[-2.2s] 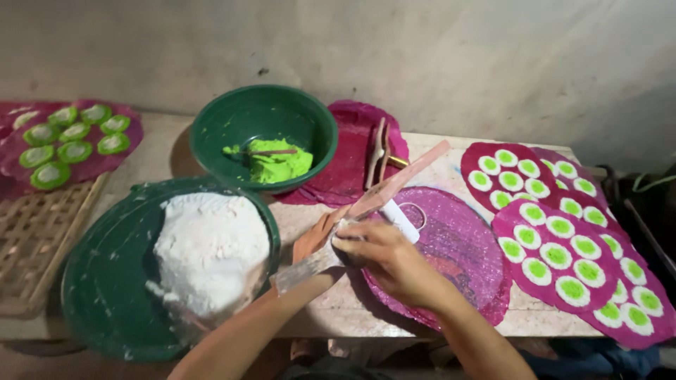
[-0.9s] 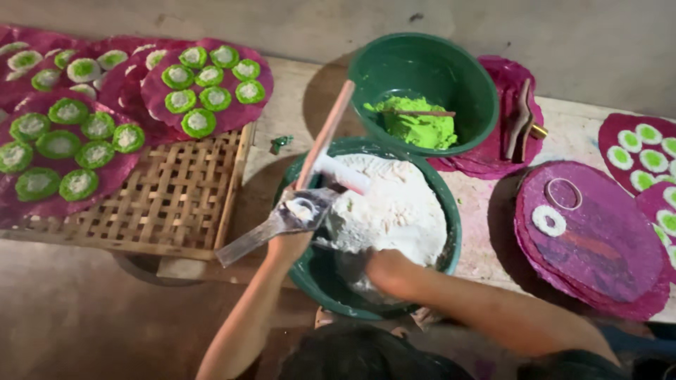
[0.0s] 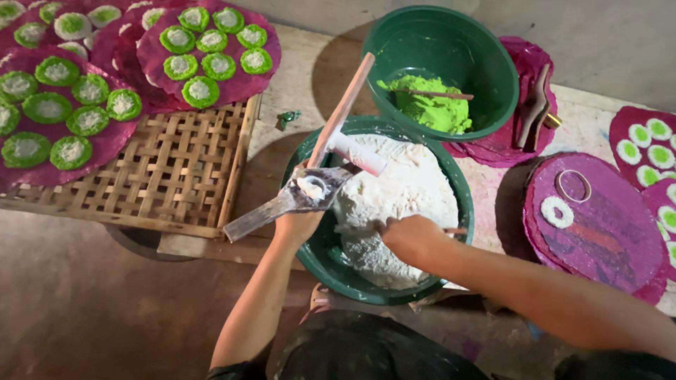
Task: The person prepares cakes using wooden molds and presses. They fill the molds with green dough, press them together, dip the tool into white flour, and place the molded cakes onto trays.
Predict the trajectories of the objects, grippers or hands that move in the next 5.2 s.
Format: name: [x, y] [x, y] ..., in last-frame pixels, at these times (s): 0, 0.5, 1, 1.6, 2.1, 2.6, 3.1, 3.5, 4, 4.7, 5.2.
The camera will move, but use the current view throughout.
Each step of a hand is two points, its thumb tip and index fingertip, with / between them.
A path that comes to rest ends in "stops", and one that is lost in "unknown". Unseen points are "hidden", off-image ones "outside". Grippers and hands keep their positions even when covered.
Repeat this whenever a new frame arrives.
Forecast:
wooden dough press with brass nozzle: [317, 179] [320, 177] [371, 201] [345, 161] [361, 148] [369, 190] [370, 192] [349, 188] [354, 184] [358, 183] [335, 161]
wooden-handled dough knife: [407, 228] [417, 275] [471, 229] [430, 190] [407, 204] [464, 185] [465, 198] [481, 229] [484, 233] [484, 223] [404, 178]
left hand: [333, 189]/[319, 163] [332, 187]/[318, 161] [377, 224]/[378, 185] [359, 175]/[359, 160] [369, 171]/[358, 136] [369, 201]/[368, 174] [379, 216]/[373, 176] [359, 210]/[360, 184] [357, 206]/[351, 167] [358, 196]/[355, 151] [357, 170]/[335, 149]
right hand: [399, 242]/[391, 232] [435, 289]/[420, 279] [487, 237]/[473, 221] [456, 219]/[446, 195] [414, 220]/[410, 199] [445, 198]/[440, 185] [436, 213]/[432, 208] [473, 252]/[451, 229] [463, 250]/[447, 231] [458, 232]/[446, 218] [431, 213]/[422, 197]

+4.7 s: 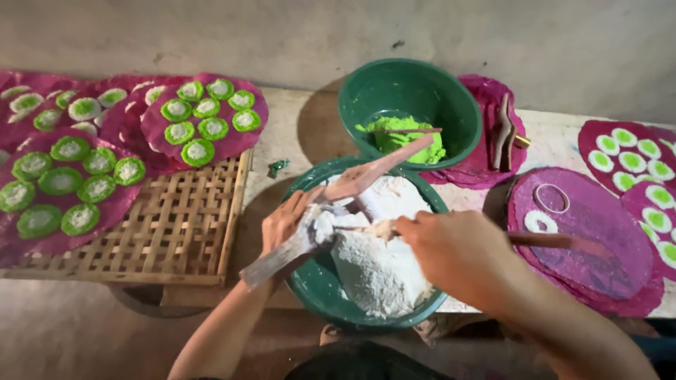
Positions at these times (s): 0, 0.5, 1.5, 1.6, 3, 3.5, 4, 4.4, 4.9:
wooden dough press with brass nozzle: [330, 214] [308, 198] [317, 180] [358, 209] outside [651, 291] [669, 278] [595, 271] [590, 239]
wooden-handled dough knife: [444, 234] [372, 204] [380, 279] [390, 292] hidden hidden hidden hidden hidden
thin white plastic ring: [551, 198] [551, 198] [551, 198] [551, 198] [551, 198] [551, 198] [543, 244] [555, 241] [555, 241]
round tray lined with purple mesh: [583, 239] [583, 239] [583, 239] [583, 239] [550, 257] [576, 249] [592, 233] stops
left hand: [332, 226]/[323, 187] [328, 203]/[308, 188] [319, 213]/[320, 206] [344, 244]/[358, 244] [504, 197]/[490, 188] [509, 274]/[481, 243] [532, 278]/[539, 257] [580, 221]/[570, 205] [530, 179]/[537, 181]
right hand: [418, 245]/[407, 234] [398, 232]/[388, 219] [391, 271]/[390, 242] [459, 250]/[461, 198] outside/[667, 316] [655, 347]/[639, 320] outside/[636, 303] [665, 306]/[596, 314] [628, 254]/[607, 286]

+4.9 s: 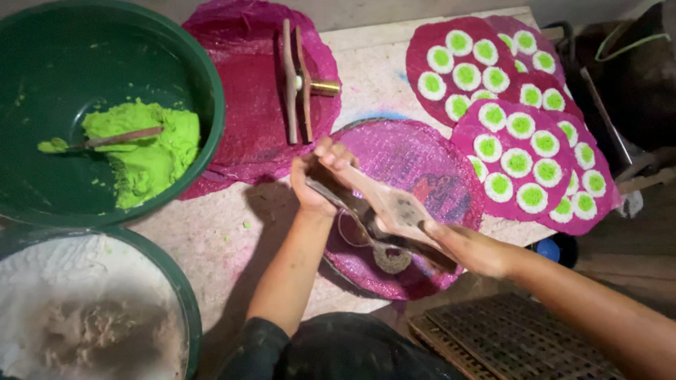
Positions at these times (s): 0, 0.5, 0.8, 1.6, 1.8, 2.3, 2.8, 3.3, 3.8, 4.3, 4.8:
wooden dough press with brass nozzle: [391, 216] [384, 214] [378, 201] [476, 197] [481, 197] [420, 190] [352, 167] [364, 158] [379, 167] [496, 184] [512, 223]
thin white plastic ring: [357, 227] [357, 227] [357, 227] [360, 224] [360, 204] [345, 183] [345, 183] [345, 183] [345, 183] [351, 179] [377, 143]
left hand: [309, 155]/[318, 155] [303, 158]/[317, 163] [300, 139]/[313, 147] [358, 250]/[362, 191] [361, 231]/[353, 167] [353, 158]/[360, 136] [265, 108]/[287, 123] [289, 102]/[303, 115] [310, 117]/[328, 119] [346, 204]/[354, 151] [445, 235]/[487, 182]
right hand: [432, 224]/[423, 252] [417, 224]/[421, 256] [408, 215]/[412, 239] [522, 229]/[467, 234] [529, 227]/[472, 224] [460, 210]/[425, 205] [382, 175]/[395, 203] [388, 165]/[394, 175] [417, 173]/[420, 194] [530, 218]/[486, 221] [536, 275]/[504, 270]

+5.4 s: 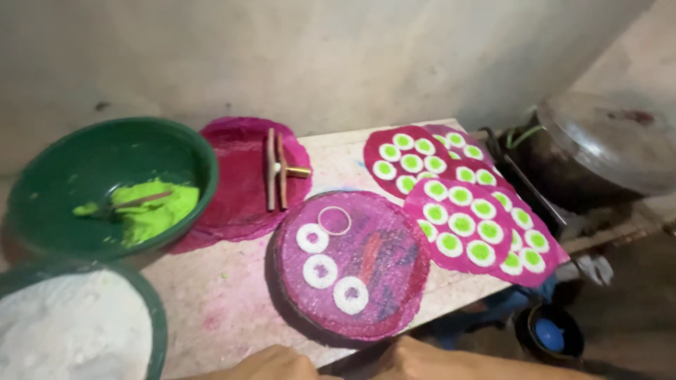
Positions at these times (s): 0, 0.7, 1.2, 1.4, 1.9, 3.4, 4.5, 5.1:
wooden dough press with brass nozzle: [314, 279] [9, 363] outside outside outside outside outside outside
wooden-handled dough knife: hidden hidden outside [58, 367] [103, 366] outside [31, 357] [56, 339]
right hand: outside [98, 263]/[47, 273] outside [91, 350]/[82, 340] [105, 375]/[102, 369] outside [59, 348]/[63, 368] [82, 341]/[74, 322]

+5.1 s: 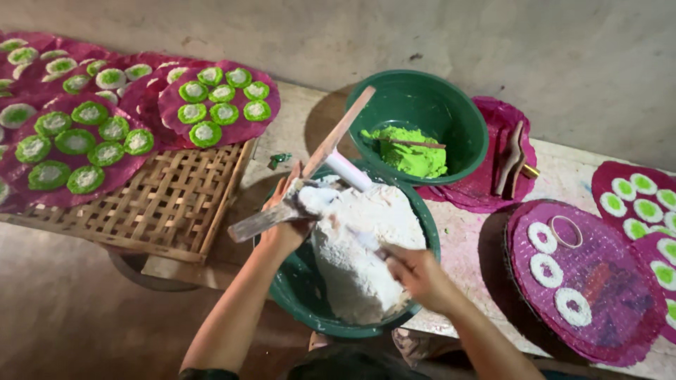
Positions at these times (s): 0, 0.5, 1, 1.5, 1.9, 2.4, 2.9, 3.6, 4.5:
wooden dough press with brass nozzle: [311, 190] [310, 195] [335, 219] [307, 222] [322, 227] [295, 187] [443, 274] outside [413, 296]
wooden-handled dough knife: [378, 251] [401, 234] [402, 237] [429, 242] [419, 256] [370, 272] [349, 289] [318, 315] [318, 315]
left hand: [320, 212]/[296, 164] [323, 208]/[300, 166] [327, 228]/[326, 183] [318, 237]/[319, 205] [321, 239]/[318, 215] [294, 204]/[279, 164] [403, 307]/[428, 294] outside/[550, 358] [371, 269]/[347, 229]
right hand: [390, 262]/[381, 243] [408, 247]/[401, 232] [406, 244]/[398, 235] [417, 254]/[404, 243] [381, 261]/[380, 255] [366, 276]/[363, 265] [529, 261]/[503, 217] outside [452, 354]/[433, 281]

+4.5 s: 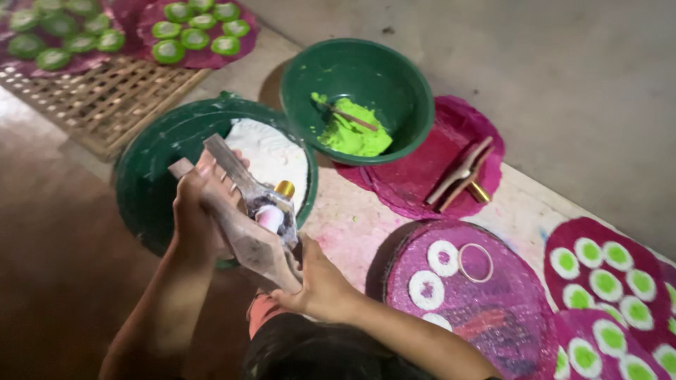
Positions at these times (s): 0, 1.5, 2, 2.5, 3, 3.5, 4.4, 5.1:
wooden dough press with brass nozzle: [259, 227] outside outside outside outside outside outside [472, 291]
thin white plastic ring: [475, 263] [475, 263] [475, 263] [475, 263] [475, 263] [475, 263] [434, 269] [455, 240]
round tray lined with purple mesh: [467, 308] [454, 323] [463, 306] [476, 309] [465, 297] [454, 305] [459, 307] [459, 307]
left hand: [201, 171]/[222, 143] [436, 234]/[445, 234] [389, 296]/[382, 270] [440, 261]/[438, 240] [409, 254]/[415, 258] [394, 264]/[400, 256] [419, 260]/[419, 253] [436, 211]/[462, 206]
right hand: [274, 295]/[301, 230] outside outside outside outside outside outside [517, 341]/[474, 353]

